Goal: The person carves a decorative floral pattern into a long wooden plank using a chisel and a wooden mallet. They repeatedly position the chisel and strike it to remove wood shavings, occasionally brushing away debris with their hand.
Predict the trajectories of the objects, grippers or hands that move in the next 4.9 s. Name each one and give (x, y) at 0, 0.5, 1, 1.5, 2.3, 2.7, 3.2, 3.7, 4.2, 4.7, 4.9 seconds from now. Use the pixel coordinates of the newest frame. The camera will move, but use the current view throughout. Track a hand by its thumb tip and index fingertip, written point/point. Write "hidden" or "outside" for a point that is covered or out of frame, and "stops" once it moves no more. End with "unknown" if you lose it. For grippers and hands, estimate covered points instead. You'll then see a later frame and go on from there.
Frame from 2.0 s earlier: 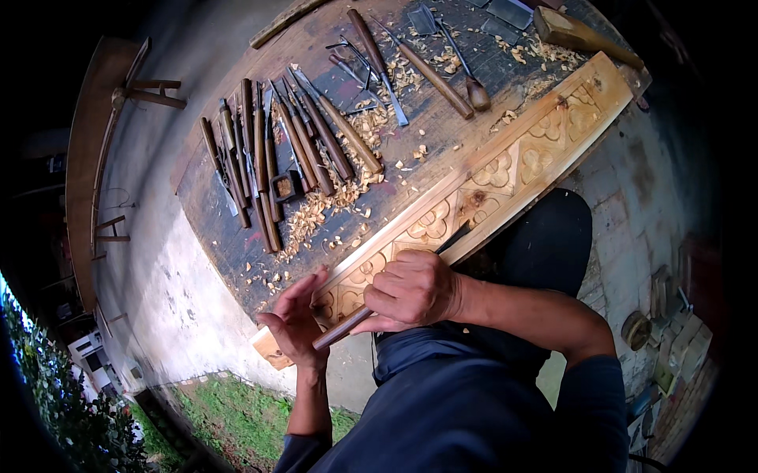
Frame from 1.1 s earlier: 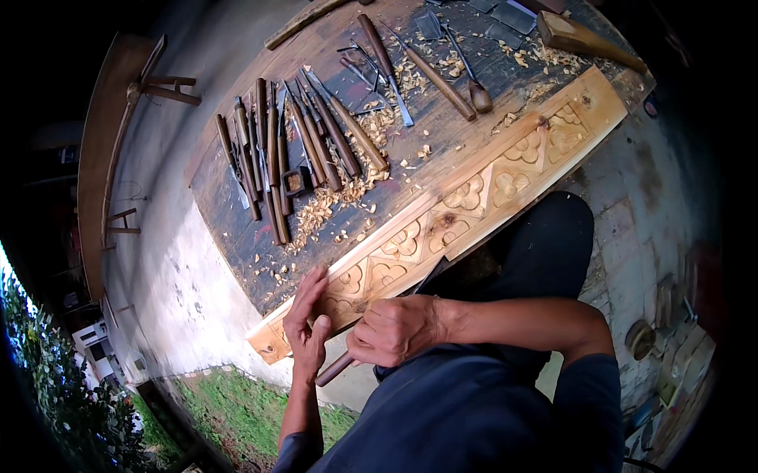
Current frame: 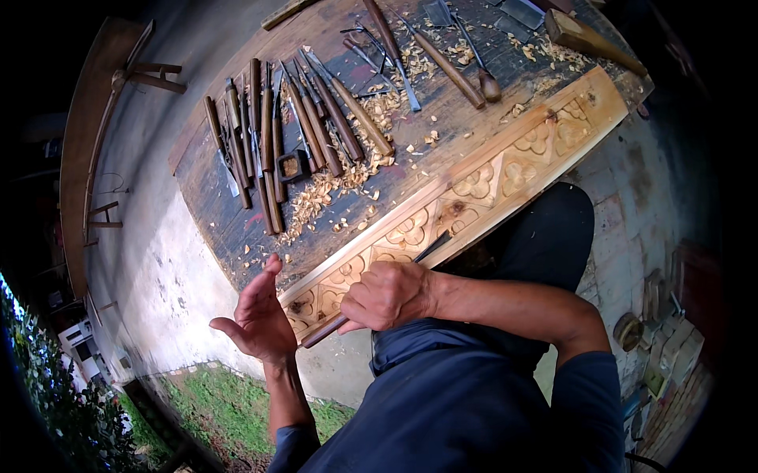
dark-handled carving chisel: (379, 291) (385, 301) (365, 274) (358, 277) (362, 276) (361, 274) (360, 263) (362, 264) (363, 266) (374, 292) (374, 291)
left hand: (218, 318)/(288, 277) (216, 307)/(259, 272) (216, 287)/(297, 259) (226, 268)/(314, 253) (216, 277)/(314, 271) (225, 252)/(321, 264) (227, 223)/(313, 242) (182, 248)/(271, 241) (207, 258)/(297, 250) (247, 319)/(326, 289) (248, 321)/(330, 290)
right hand: (354, 326)/(373, 302) (352, 336)/(374, 306) (327, 302)/(351, 283) (326, 303)/(346, 282) (327, 303)/(349, 284) (323, 302)/(347, 282) (322, 287)/(351, 274) (322, 288)/(350, 274) (326, 289)/(350, 274) (349, 308)/(353, 300) (348, 312)/(356, 301)

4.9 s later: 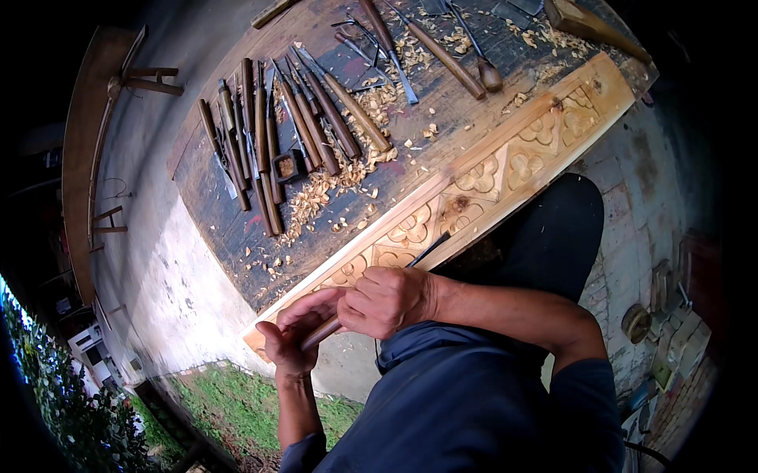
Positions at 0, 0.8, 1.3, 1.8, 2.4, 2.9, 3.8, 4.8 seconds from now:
dark-handled carving chisel: (375, 292) (376, 291) (377, 292) (388, 289) (432, 305) (586, 248) (377, 283) (419, 310)
long carved wooden plank: (444, 209) (444, 209) (444, 209) (444, 209) (444, 209) (444, 209) (458, 199) (442, 209)
left hand: (248, 327)/(331, 292) (256, 295)/(333, 287) (218, 321)/(285, 284) (230, 318)/(300, 281) (325, 280)/(323, 271) (541, 315)/(569, 292) (398, 288)/(358, 259) (425, 312)/(423, 292)
right hand: (350, 314)/(357, 303) (348, 312)/(358, 301) (358, 312)/(369, 306) (363, 315)/(374, 301) (406, 304)/(418, 293) (631, 237)/(620, 224) (538, 149)/(541, 131) (515, 154)/(518, 140)

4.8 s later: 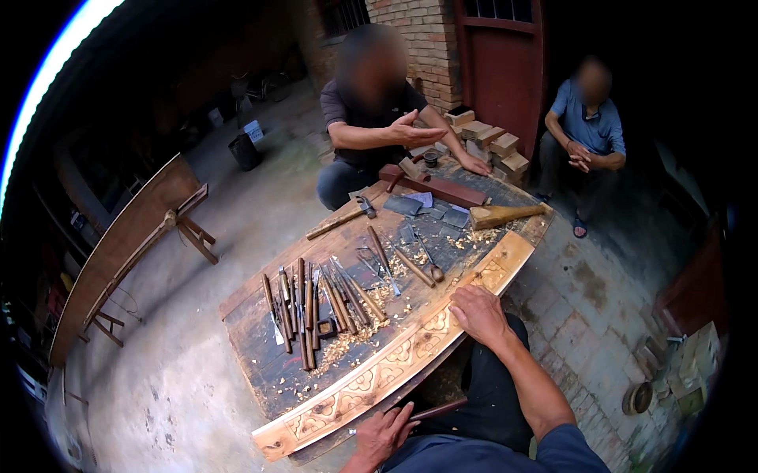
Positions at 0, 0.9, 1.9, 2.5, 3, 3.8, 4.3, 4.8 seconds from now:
dark-handled carving chisel: (409, 419) (505, 329) (489, 315) (489, 312) (482, 312) (490, 322) (497, 323) (492, 316)
left hand: (414, 422)/(410, 403) (503, 341)/(507, 313) (491, 325)/(488, 295) (492, 319)/(490, 293) (486, 318)/(484, 294) (491, 326)/(491, 300) (496, 329)/(497, 301) (493, 324)/(491, 292)
right hand: (453, 310)/(455, 302) (533, 321)/(526, 315) (518, 297)/(507, 294) (529, 216)/(521, 255) (519, 216)/(514, 261) (502, 278)/(514, 284) (526, 308)/(517, 303) (519, 298)/(509, 293)

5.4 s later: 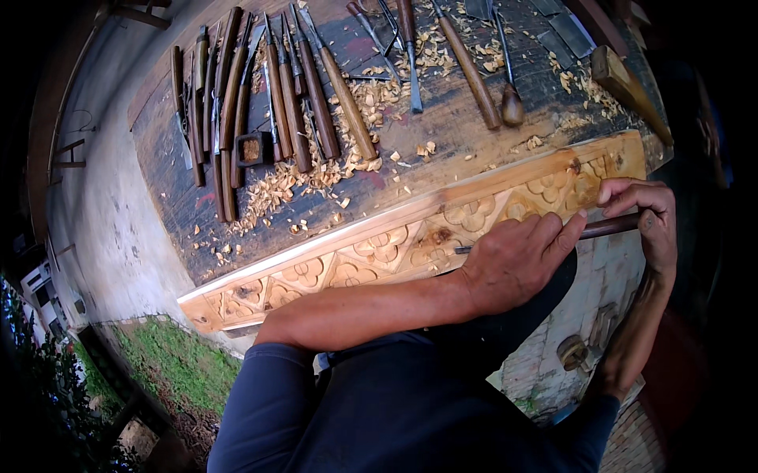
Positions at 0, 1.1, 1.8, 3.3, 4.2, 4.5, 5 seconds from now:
dark-handled carving chisel: (554, 236) (549, 279) (556, 255) (552, 213) (519, 334) (508, 336) (605, 259)
left hand: (548, 253)/(581, 212) (541, 293)/(575, 259) (549, 271)/(577, 238) (540, 233)/(569, 180) (487, 338)/(534, 326) (484, 337)/(523, 324) (445, 351)/(452, 335)
right hand: (649, 207)/(614, 212) (692, 219)/(633, 239) (667, 248)/(615, 245) (692, 132)/(619, 158) (532, 350)/(541, 317) (562, 358)/(553, 326) (668, 318)/(656, 294)

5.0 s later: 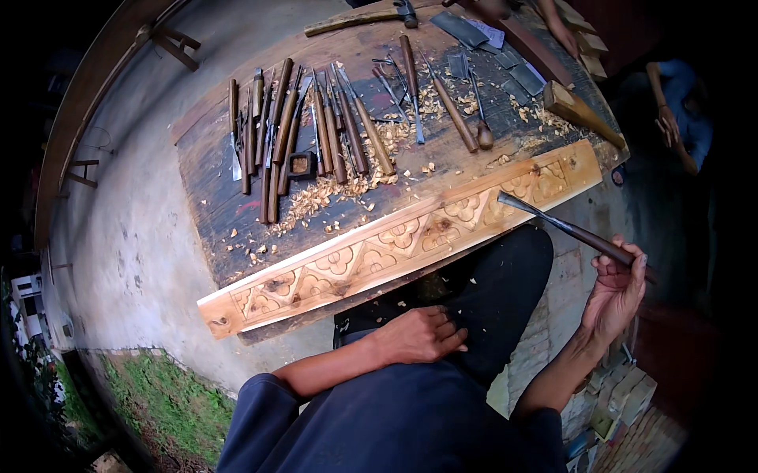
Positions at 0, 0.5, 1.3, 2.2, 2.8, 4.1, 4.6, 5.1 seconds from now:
dark-handled carving chisel: (574, 232) (345, 116) (461, 124) (416, 153) (416, 156) (413, 145) (425, 146) (425, 150)
long carved wooden plank: (426, 228) (385, 250) (424, 234) stops
left hand: (454, 348)/(460, 331) (379, 264)/(372, 251) (414, 222)/(413, 200) (438, 195)/(433, 192) (439, 200)/(432, 192) (374, 113)/(393, 120) (443, 183)/(443, 165) (444, 187)/(441, 177)
right hand: (642, 258)/(625, 244) (360, 86)/(354, 90) (459, 36)/(438, 78) (390, 68)/(388, 112) (387, 76)/(387, 123) (402, 143)/(402, 139) (418, 148)/(418, 151) (599, 139)/(589, 109)

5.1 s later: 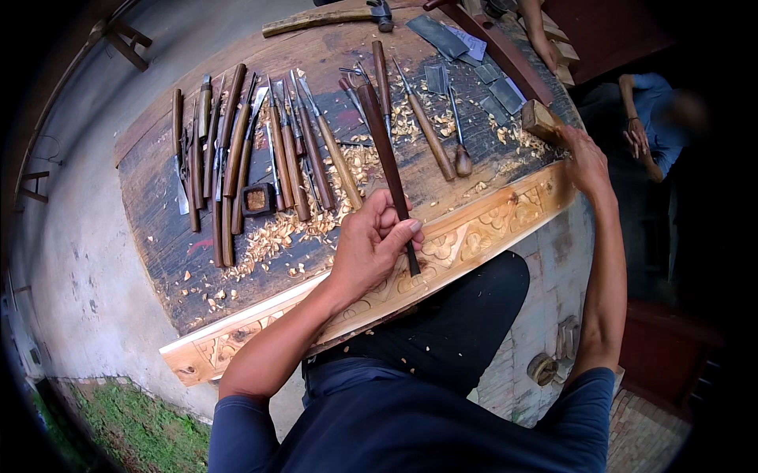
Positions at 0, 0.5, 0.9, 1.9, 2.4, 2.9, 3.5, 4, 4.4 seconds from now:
dark-handled carving chisel: (392, 180) (388, 178) (397, 175) (396, 183) (390, 183) (393, 182) (366, 189) (354, 194) (351, 197)
wooden club mallet: (553, 130) (556, 131) (552, 114) (405, 62) (388, 73) (383, 77) (358, 82) (339, 74) (316, 76)
left hand: (414, 222)/(410, 210) (411, 224)/(407, 212) (415, 219)/(411, 211) (413, 218)/(409, 208) (411, 220)/(404, 213) (414, 225)/(407, 214) (395, 218)/(387, 209) (386, 222)/(379, 213) (384, 223)/(377, 215)
right hand: (571, 154)/(562, 123) (559, 147)/(563, 114) (576, 96)/(531, 84) (420, 78)/(389, 37) (416, 81)/(392, 45) (418, 85)/(384, 41) (397, 95)/(372, 46) (395, 78)/(359, 29) (374, 76)/(339, 34)

